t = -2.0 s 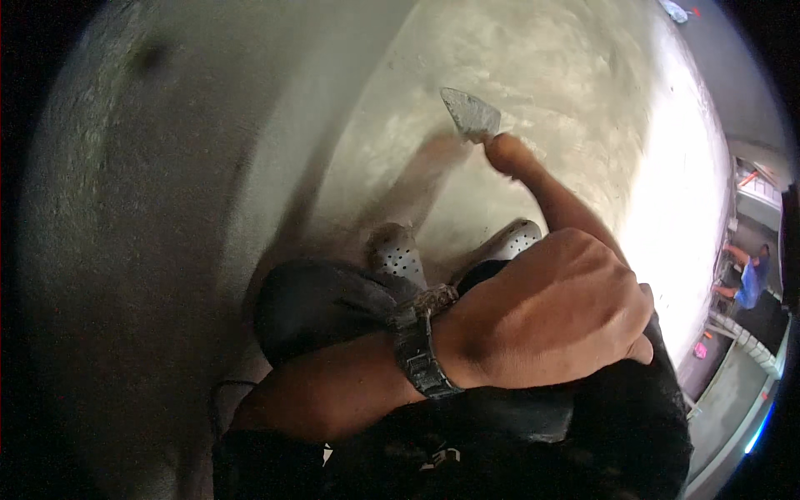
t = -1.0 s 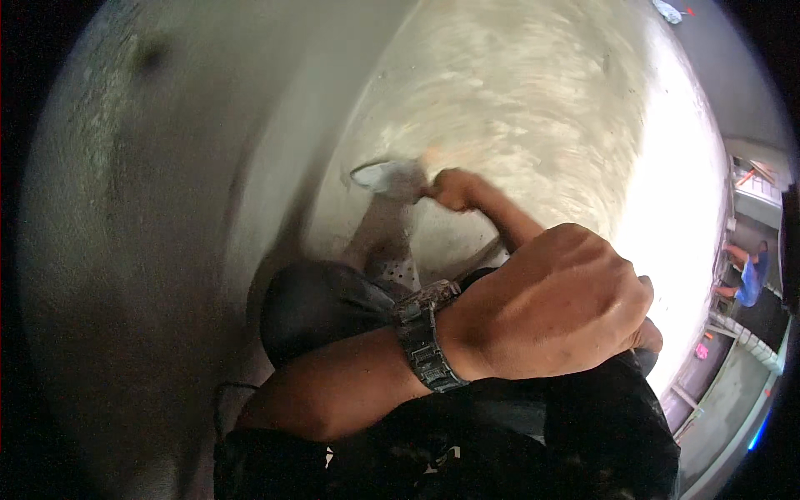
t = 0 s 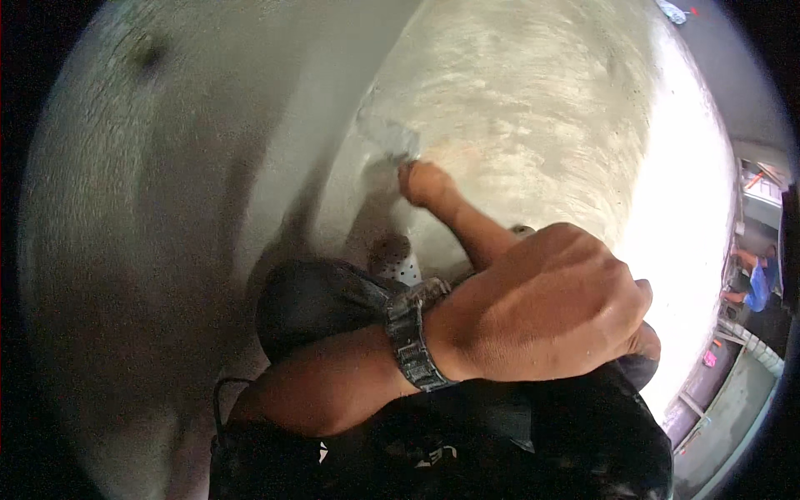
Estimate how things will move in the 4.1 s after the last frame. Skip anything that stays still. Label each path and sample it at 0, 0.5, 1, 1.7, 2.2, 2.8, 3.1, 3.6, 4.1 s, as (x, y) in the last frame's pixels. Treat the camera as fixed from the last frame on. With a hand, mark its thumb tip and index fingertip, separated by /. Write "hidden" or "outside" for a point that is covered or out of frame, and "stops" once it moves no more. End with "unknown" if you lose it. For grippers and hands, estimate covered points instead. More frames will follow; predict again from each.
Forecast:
pointed metal trowel: (394, 137) (467, 110) (466, 77) (357, 220) (483, 110) (406, 116) (410, 139) (416, 123) (472, 101)
left hand: (641, 338)/(604, 320) (637, 356)/(615, 322) (639, 288)/(610, 266) (645, 350)/(612, 317) (640, 325)/(604, 296) (653, 282)/(626, 253) (659, 294)/(637, 266) (652, 299)/(620, 275) (651, 307)/(623, 289)
right hand: (408, 176)/(417, 173) (487, 143)/(491, 149) (463, 106)/(469, 112) (388, 241)/(401, 236) (497, 124)/(493, 143) (416, 146)/(430, 148) (448, 161)/(453, 155) (442, 141)/(455, 146) (466, 137)/(476, 147)

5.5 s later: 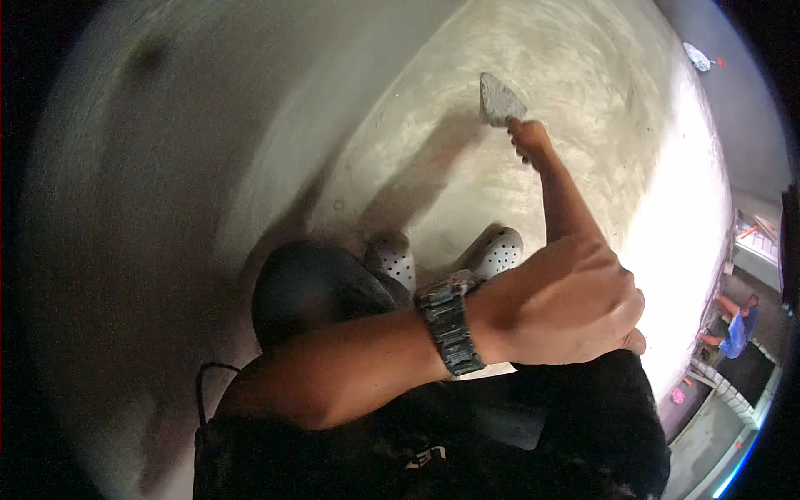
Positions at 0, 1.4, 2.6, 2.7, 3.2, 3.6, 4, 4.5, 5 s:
pointed metal trowel: (501, 102) (476, 72) (455, 89) (438, 103) (482, 66) (459, 87) (462, 72) (410, 119) (468, 71)
left hand: (627, 335)/(599, 311) (594, 284)/(531, 265) (605, 311)/(554, 260) (604, 298)/(543, 252) (583, 299)/(531, 253) (598, 296)/(547, 258) (591, 290)/(531, 254) (585, 294)/(535, 252) (597, 290)/(548, 247)
right hand: (500, 115)/(504, 139) (481, 93)/(491, 102) (458, 116)/(460, 116) (451, 132)/(453, 132) (498, 86)/(496, 91) (471, 121)/(478, 121) (477, 97)/(478, 102) (437, 141)/(444, 142) (476, 103)/(479, 105)

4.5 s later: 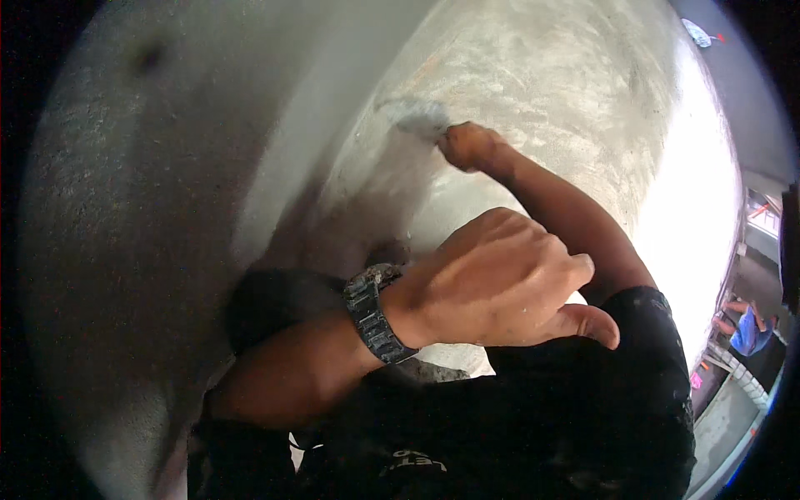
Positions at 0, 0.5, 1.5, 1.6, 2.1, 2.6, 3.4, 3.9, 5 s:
pointed metal trowel: (421, 119) (483, 64) (442, 99) (429, 122) (501, 26) (460, 73) (499, 49) (454, 57) (422, 108)
left hand: (600, 346)/(550, 291) (613, 341)/(565, 285) (620, 325)/(558, 278) (618, 324)/(556, 282) (615, 319)/(557, 269) (666, 314)/(592, 267) (680, 328)/(627, 282) (697, 280)/(604, 245) (689, 317)/(630, 279)
right hand: (451, 142)/(459, 142) (492, 99)/(496, 100) (444, 135)/(452, 139) (441, 152)/(453, 157) (498, 55)/(504, 65) (461, 112)/(466, 109) (501, 66)/(500, 81) (452, 76)/(461, 96) (466, 124)/(474, 129)

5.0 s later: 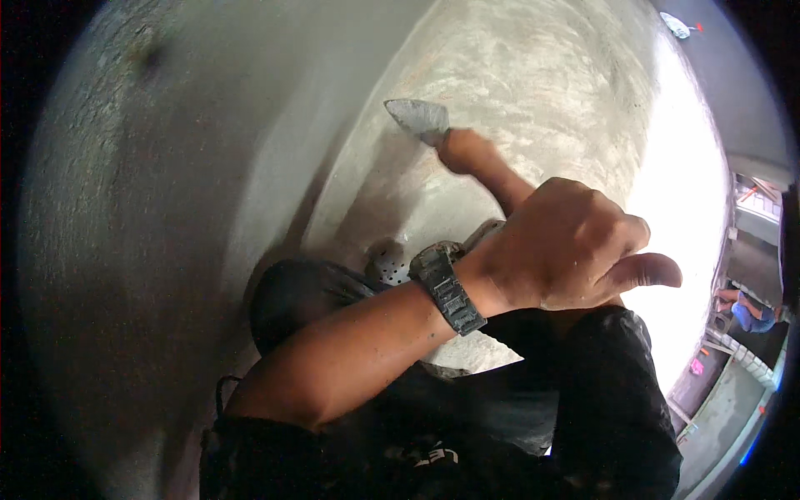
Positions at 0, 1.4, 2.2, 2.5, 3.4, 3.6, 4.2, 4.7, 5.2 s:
pointed metal trowel: (422, 121) (486, 81) (446, 122) (452, 124) (437, 174) (496, 173) (741, 275) (735, 265) (746, 251)
left hand: (679, 307)/(622, 276) (687, 305)/(618, 275) (682, 313)/(624, 280) (675, 316)/(619, 278) (682, 302)/(622, 269) (672, 367)/(626, 329) outside unknown
right hand: (465, 136)/(473, 140) (492, 107)/(499, 111) (475, 138)/(488, 144) (462, 152)/(467, 156) (464, 186)/(474, 189) (527, 193)/(538, 197) (740, 288)/(726, 278) (732, 280)/(720, 265) (731, 283)/(721, 265)

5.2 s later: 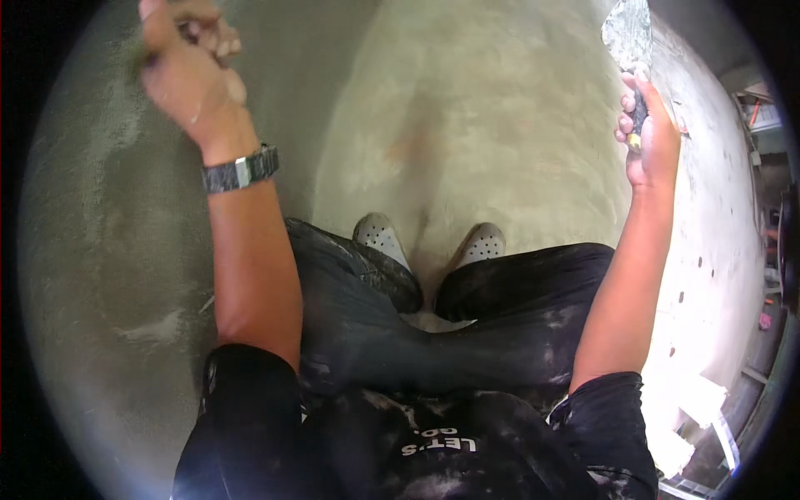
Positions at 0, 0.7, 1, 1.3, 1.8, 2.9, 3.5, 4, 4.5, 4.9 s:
pointed metal trowel: (629, 40) (647, 69) (653, 70) (653, 66) (659, 72) (656, 78) (639, 76) (625, 74) (389, 59) (403, 109)
left hand: (150, 15)/(208, 17) outside/(131, 489) outside/(127, 497) unknown
right hand: (642, 82)/(626, 81) (635, 91)/(622, 91) (645, 89)/(634, 92) (643, 88)/(635, 89) (649, 89)/(644, 93) (655, 85)/(649, 89) unknown

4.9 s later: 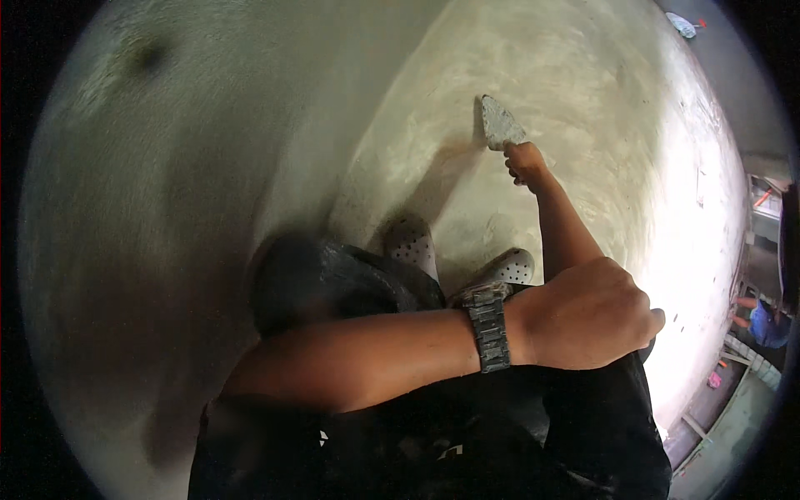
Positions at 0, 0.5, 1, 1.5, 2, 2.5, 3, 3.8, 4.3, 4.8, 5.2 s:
pointed metal trowel: (501, 126) (437, 126) (451, 115) (455, 122) (426, 148) (439, 141) (479, 89) (398, 176) (446, 90) (489, 67) (432, 93)
left hand: (641, 342)/(624, 328) (652, 270)/(634, 258) (661, 264)/(643, 251) (663, 273)/(640, 265) (652, 287)/(636, 278) (658, 317)/(643, 302) (649, 304)/(635, 284) (649, 297)/(635, 281) (681, 275)/(664, 257) (671, 269)/(650, 255) (673, 271)/(658, 243)
right hand: (507, 145)/(506, 160) (452, 143)/(461, 149) (451, 152)/(457, 154) (458, 145)/(466, 157) (443, 173)/(454, 177) (446, 182)/(454, 183) (480, 111)/(480, 118) (417, 198)/(432, 196) (448, 116)/(453, 117) (487, 89)/(493, 92) (463, 91)/(478, 97)

